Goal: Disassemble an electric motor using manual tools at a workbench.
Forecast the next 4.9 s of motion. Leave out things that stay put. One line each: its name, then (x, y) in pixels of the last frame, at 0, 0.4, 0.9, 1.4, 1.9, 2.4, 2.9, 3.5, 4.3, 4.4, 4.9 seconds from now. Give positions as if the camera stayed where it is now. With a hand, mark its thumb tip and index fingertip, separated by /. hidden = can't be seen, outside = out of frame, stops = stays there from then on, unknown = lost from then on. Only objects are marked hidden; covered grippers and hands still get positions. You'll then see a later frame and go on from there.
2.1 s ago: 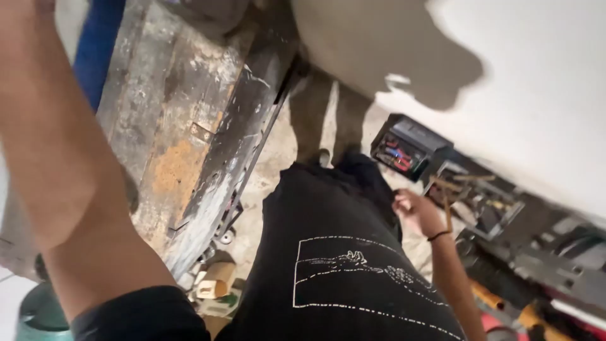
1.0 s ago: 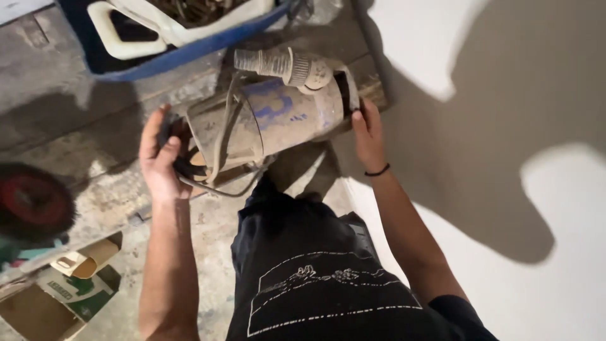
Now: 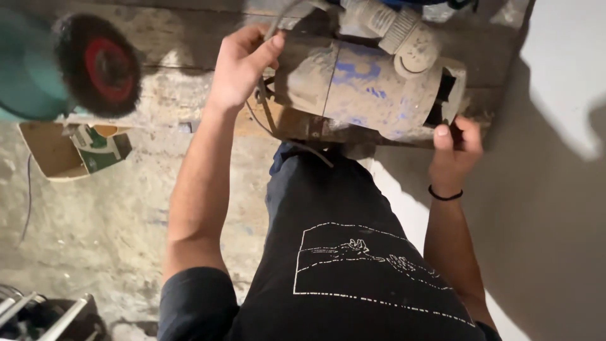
dusty blue submersible pump: (365, 90) (359, 88) (359, 83) (316, 99) stops
grey float switch with cable: (317, 5) (249, 19) (181, 91) stops
red and black cutting pliers: hidden hidden hidden hidden hidden hidden hidden hidden (326, 229) (332, 232) (330, 277)
left hand: (275, 45)/(278, 42) (207, 119)/(211, 118) (242, 164)/(245, 157) (250, 195)/(257, 182) (199, 141)/(201, 140) (217, 147)/(221, 147) (204, 210)/(204, 208) (302, 235)/(301, 228) (331, 225)/(332, 223) (331, 232)/(333, 229) (328, 277)/(326, 272)
right hand: (442, 128)/(449, 122) (439, 125)/(447, 120) (452, 98)/(455, 87) (424, 148)/(439, 138) (266, 206)/(273, 195) (279, 251)/(280, 251) (261, 307)/(260, 305) (282, 288)/(281, 285) (280, 256)/(282, 251) (278, 252)/(278, 247) (300, 302)/(300, 298)

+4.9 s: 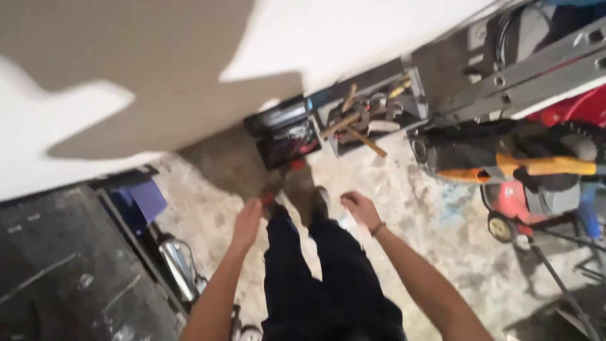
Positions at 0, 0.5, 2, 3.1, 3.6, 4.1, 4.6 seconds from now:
red and black cutting pliers: (269, 197) (290, 272) outside outside outside outside outside
left hand: (263, 206)/(267, 204) (290, 275)/(288, 273) outside outside outside outside outside
right hand: (342, 200)/(341, 197) (316, 178)/(317, 168) outside outside outside outside outside

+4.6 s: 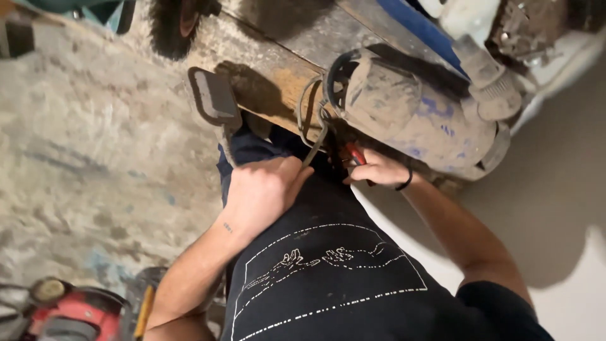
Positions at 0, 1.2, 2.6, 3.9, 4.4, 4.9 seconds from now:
grey float switch with cable: (214, 97) (181, 78) hidden hidden hidden hidden
red and black cutting pliers: (352, 153) (342, 129) (343, 131) (332, 139) (327, 152) (333, 143)
left hand: (310, 171)/(287, 177) (249, 124)/(241, 118) (304, 112)/(292, 111) (246, 118)/(249, 123) (340, 67)/(344, 20) outside
right hand: (353, 176)/(334, 160) (347, 163)/(341, 155) (342, 158)/(336, 148) (331, 162)/(325, 144) (331, 170)/(329, 146) (339, 168)/(340, 151)

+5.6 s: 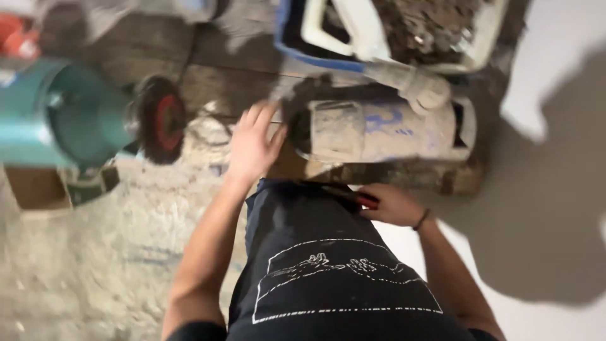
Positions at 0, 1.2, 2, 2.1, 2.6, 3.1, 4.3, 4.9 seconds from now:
dusty blue submersible pump: (383, 131) (367, 132) (314, 144) (317, 139) (411, 147) (365, 155) (377, 155) (387, 141)
red and black cutting pliers: (355, 197) (467, 168) stops
left hand: (281, 126)/(272, 99) (304, 125)/(289, 127) (272, 129)/(242, 121) (289, 117)/(254, 115) (418, 178)/(411, 144) (332, 184)/(331, 166) (315, 177)/(306, 153) (279, 214)/(283, 204)
right hand: (364, 213)/(360, 195) (412, 112)/(443, 81) (373, 151)/(411, 138) (374, 147)/(414, 130) (424, 144)/(432, 135) (416, 147)/(432, 141) (436, 130)/(442, 119) (426, 118)/(442, 109)

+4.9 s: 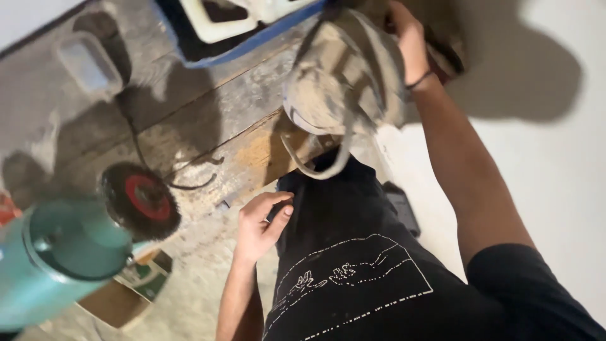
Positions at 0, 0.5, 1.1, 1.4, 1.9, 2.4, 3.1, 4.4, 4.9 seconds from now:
dusty blue submersible pump: (346, 76) (333, 62) stops
green-handled screwdriver: hidden hidden hidden hidden hidden hidden (421, 275) (338, 210) (339, 215)
left hand: (290, 208)/(287, 197) (323, 229)/(327, 215) (432, 319)/(437, 303) (426, 334)/(425, 320) (346, 257)/(343, 251) (335, 234)/(333, 227) (411, 269)/(405, 257) (336, 211)/(337, 211) (339, 214)/(339, 214)
right hand: (366, 28)/(376, 8) (389, 134)/(399, 122) (395, 265)/(395, 259) (417, 293)/(415, 290) (368, 246)/(367, 246) unknown

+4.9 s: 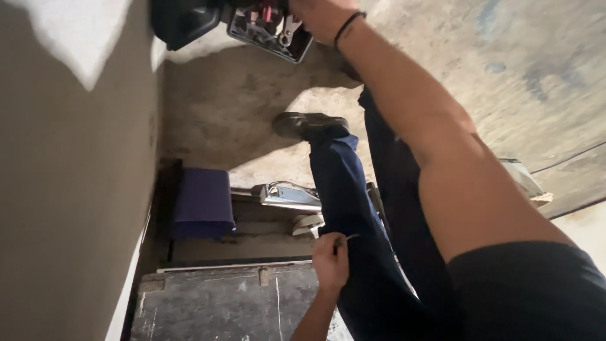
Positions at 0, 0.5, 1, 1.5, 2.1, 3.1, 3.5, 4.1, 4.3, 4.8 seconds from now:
green-handled screwdriver: (341, 242) (338, 244) (344, 244) (336, 220) outside outside outside outside stops
long dark-handled screwdriver: hidden hidden hidden (366, 135) outside outside outside outside outside outside
left hand: (341, 242)/(340, 237) (340, 241)/(339, 237) (347, 244)/(346, 240) (347, 240)/(334, 218) outside outside outside outside outside outside
right hand: (301, 17)/(296, 11) (254, 28)/(244, 15) (263, 41)/(259, 22) (379, 154)/(381, 128) outside outside outside outside outside outside

